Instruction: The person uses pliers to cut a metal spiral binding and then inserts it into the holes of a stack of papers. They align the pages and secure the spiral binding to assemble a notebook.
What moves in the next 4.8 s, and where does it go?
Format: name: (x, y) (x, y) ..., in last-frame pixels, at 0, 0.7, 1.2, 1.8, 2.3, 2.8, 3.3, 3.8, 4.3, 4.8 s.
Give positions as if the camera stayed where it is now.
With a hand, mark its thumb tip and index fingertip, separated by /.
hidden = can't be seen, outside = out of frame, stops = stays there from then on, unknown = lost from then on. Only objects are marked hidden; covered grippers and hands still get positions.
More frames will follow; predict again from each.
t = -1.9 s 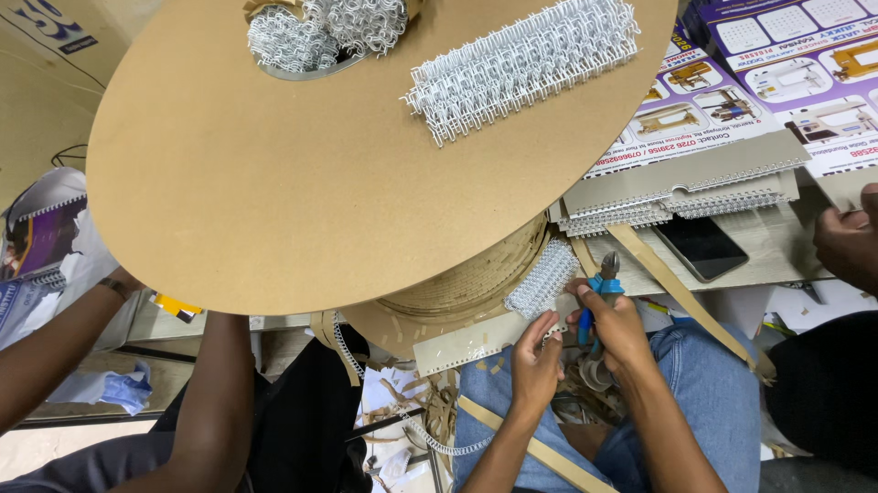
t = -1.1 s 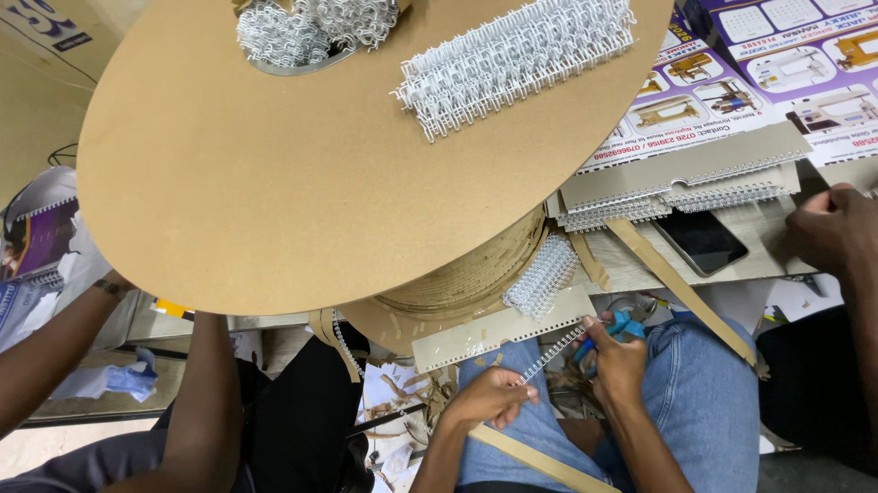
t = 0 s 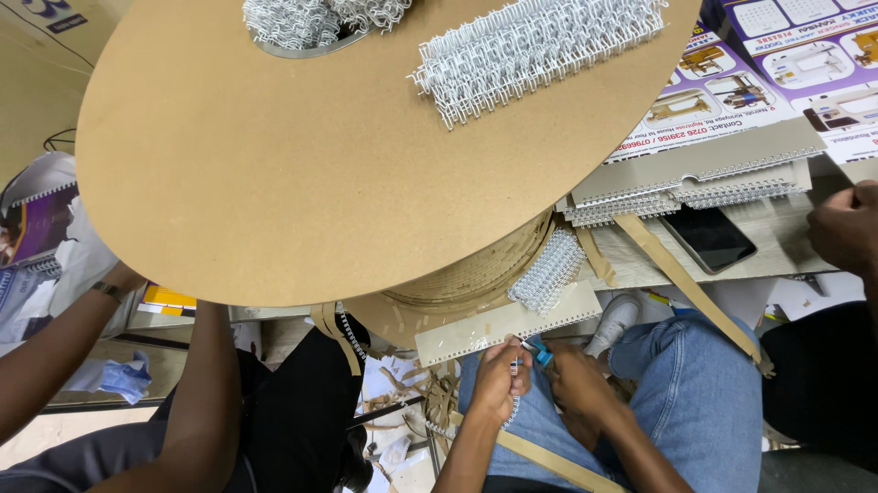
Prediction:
blue-handled cutting pliers: (543, 356) (577, 345) (617, 327) (613, 293) (592, 281) (590, 278) (602, 280) stops
long white spiral binding strand: (514, 390) (522, 393) (533, 378) (457, 421) (441, 411) (440, 411) (443, 415) (448, 422) (454, 404) (441, 408)
left hand: (522, 343)/(517, 352) (527, 331)/(528, 341) (544, 354)/(542, 342) (554, 322)/(554, 308) (555, 321)/(549, 300) (554, 325)/(547, 296) (554, 328)/(553, 301) (535, 331)/(542, 323) (540, 321)/(536, 321) (529, 315)/(538, 321)
right hand: (558, 374)/(542, 356) (546, 344)/(550, 357) (588, 319)/(589, 327) (590, 297)/(584, 289) (570, 288)/(565, 289) (566, 282)/(564, 290) (580, 285)/(576, 281) (577, 285)/(571, 283) (573, 282)/(570, 289) (572, 284)/(574, 295)

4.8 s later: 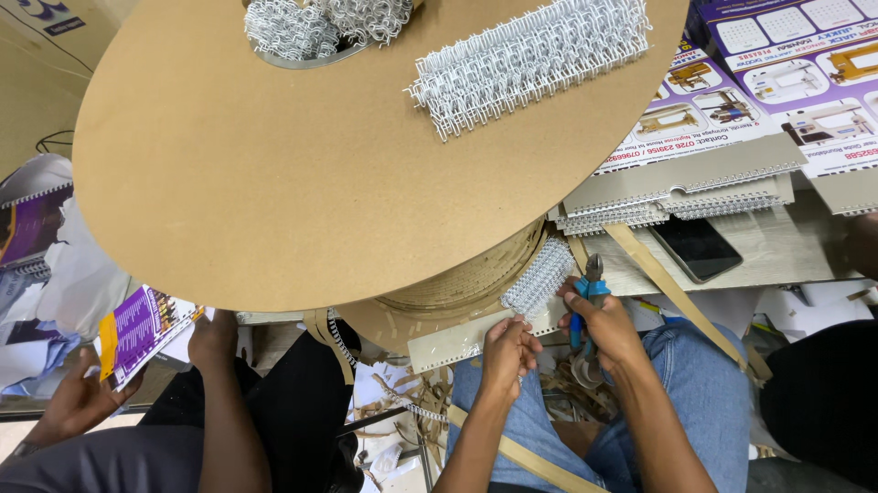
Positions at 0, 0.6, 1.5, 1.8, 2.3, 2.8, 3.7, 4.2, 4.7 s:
blue-handled cutting pliers: (590, 289) (589, 293) (603, 306) (606, 318) (614, 321) (617, 318) (611, 320) (601, 317) (605, 289)
long white spiral binding strand: (432, 414) (428, 419) (463, 378) (464, 383) (454, 391) stops
short white wire spiral piece: hidden hidden (576, 310) (574, 322) (592, 310) (587, 316) (575, 325) (561, 328) hidden
left hand: (520, 322)/(528, 327) (522, 322)/(527, 316) (567, 338)/(563, 331) (563, 347)/(560, 340) (548, 339)/(540, 331) (545, 326)/(539, 328) (573, 343)/(560, 335) (554, 335)/(546, 328) (548, 329)/(545, 327)
right hand: (562, 291)/(564, 302) (567, 300)/(564, 295) (579, 307)/(573, 304) (576, 313)/(573, 316) (582, 313)/(585, 315) (584, 311)/(587, 310) (579, 312)/(583, 315) (573, 315)/(578, 308) (596, 310)/(598, 285)

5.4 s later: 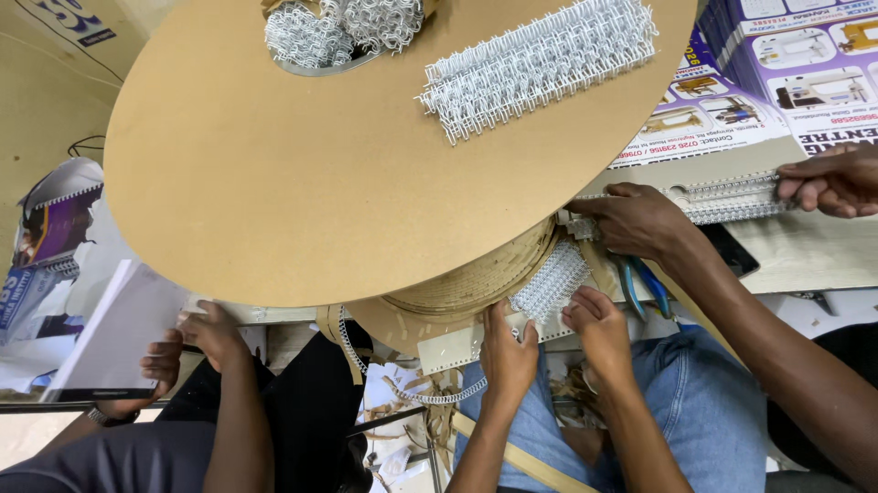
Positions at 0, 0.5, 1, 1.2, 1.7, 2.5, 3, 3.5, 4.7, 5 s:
long white spiral binding strand: (450, 397) (451, 392) (455, 388) (458, 382) (461, 377) (427, 419) stops
bundle of short white wire spirals: (550, 283) (554, 278) (556, 278) (560, 273) (567, 276) (642, 363) (550, 388) (552, 424) (550, 411) (544, 377)
large bundle of white wire spirals: (539, 70) (539, 70) (539, 70) (539, 70) (539, 70) (539, 70) (539, 70) (523, 67) (598, 377) (557, 374)
left hand: (533, 325)/(506, 301) (539, 322)/(513, 297) (556, 302)/(534, 285) (577, 304)/(541, 286) (584, 324)/(556, 305) (623, 421)/(601, 380) (567, 371)/(574, 366) (548, 376)/(544, 383) (534, 355)/(558, 369) (547, 364)/(547, 368)
right hand: (573, 308)/(582, 288) (580, 282)/(584, 270) (577, 278)/(582, 266) (572, 271)/(580, 262) (563, 285)/(570, 281) (617, 357)/(634, 357) (551, 429)/(564, 368) (475, 126)/(489, 23) (582, 385)/(580, 367) (551, 396)/(574, 366)

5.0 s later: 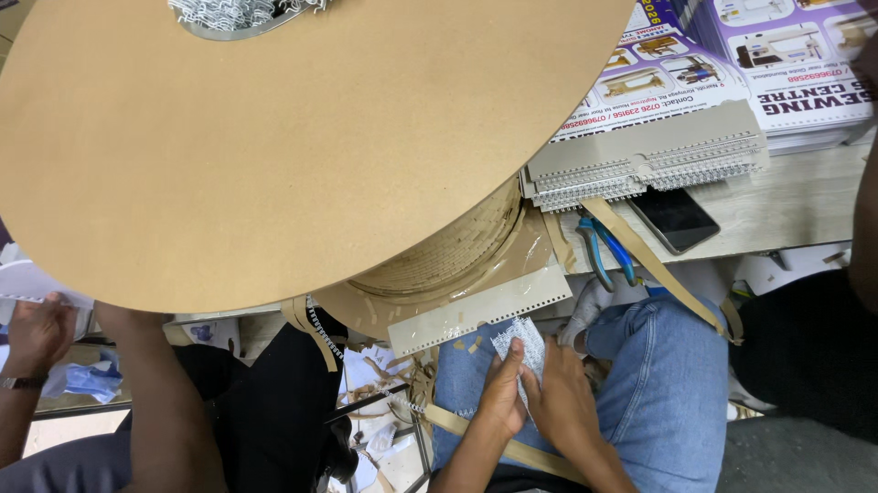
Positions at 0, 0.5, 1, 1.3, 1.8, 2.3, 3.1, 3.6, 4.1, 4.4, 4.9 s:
bundle of short white wire spirals: (517, 353) (511, 350) (512, 269) (498, 271) (513, 313) (537, 345) (781, 137) outside outside outside outside
large bundle of white wire spirals: (531, 348) (516, 346) (518, 266) (503, 267) (518, 308) (542, 341) (790, 127) outside outside outside outside
left hand: (520, 341)/(520, 344) (545, 355)/(524, 331) (536, 281)/(496, 238) (520, 272)/(509, 257) (544, 323)/(549, 302) (560, 373)/(565, 314) (531, 365)/(549, 332) (518, 336)/(533, 332) (512, 333)/(528, 333) (508, 340)/(520, 337) (508, 391)/(515, 388)
right hand: (525, 371)/(547, 340) (519, 401)/(533, 347) (513, 304)/(525, 266) (510, 308)/(518, 267) (524, 359)/(538, 325) (519, 408)/(536, 341) (718, 167)/(719, 109) outside outside outside (598, 300)/(591, 281)

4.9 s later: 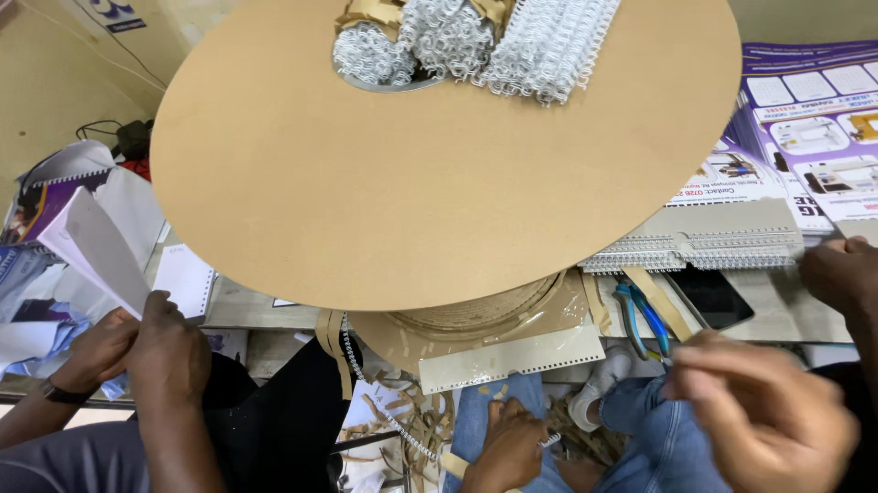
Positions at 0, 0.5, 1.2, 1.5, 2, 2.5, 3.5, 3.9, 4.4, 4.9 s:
long white spiral binding strand: (414, 441) (414, 441) (414, 441) (414, 441) (503, 449) (509, 309) (516, 306) (523, 311) (597, 401) (612, 451)
left hand: (538, 450)/(544, 448) (558, 449)/(550, 463) (490, 319)/(506, 332) (484, 331)/(494, 343) (484, 324)/(497, 340) (477, 320)/(499, 345) (475, 318)/(498, 344) (475, 321)/(499, 352) (493, 339)/(528, 326) (427, 369)/(441, 378)
right hand: (681, 366)/(674, 347) (554, 285)/(556, 281) (566, 262)/(559, 272) (560, 276)/(561, 284) (558, 290)/(567, 292) (553, 277)/(546, 290) (616, 190)/(610, 184) (656, 182)/(655, 169) (862, 465)/(831, 468) unknown

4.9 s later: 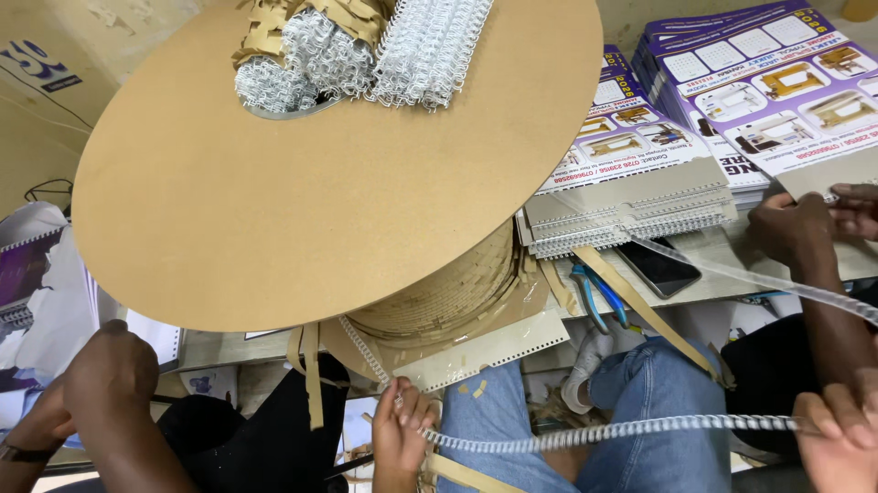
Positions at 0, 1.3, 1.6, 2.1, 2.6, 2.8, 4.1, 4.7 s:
long white spiral binding strand: (597, 433) (571, 472) (608, 450) outside (582, 470) (568, 431) (504, 368) (486, 408)
left hand: (397, 382)/(410, 389) (497, 418)/(498, 405) (519, 440)/(528, 444) outside (536, 469)/(542, 483) (508, 467)/(525, 455) (485, 386)/(479, 414) (488, 377)/(505, 394)

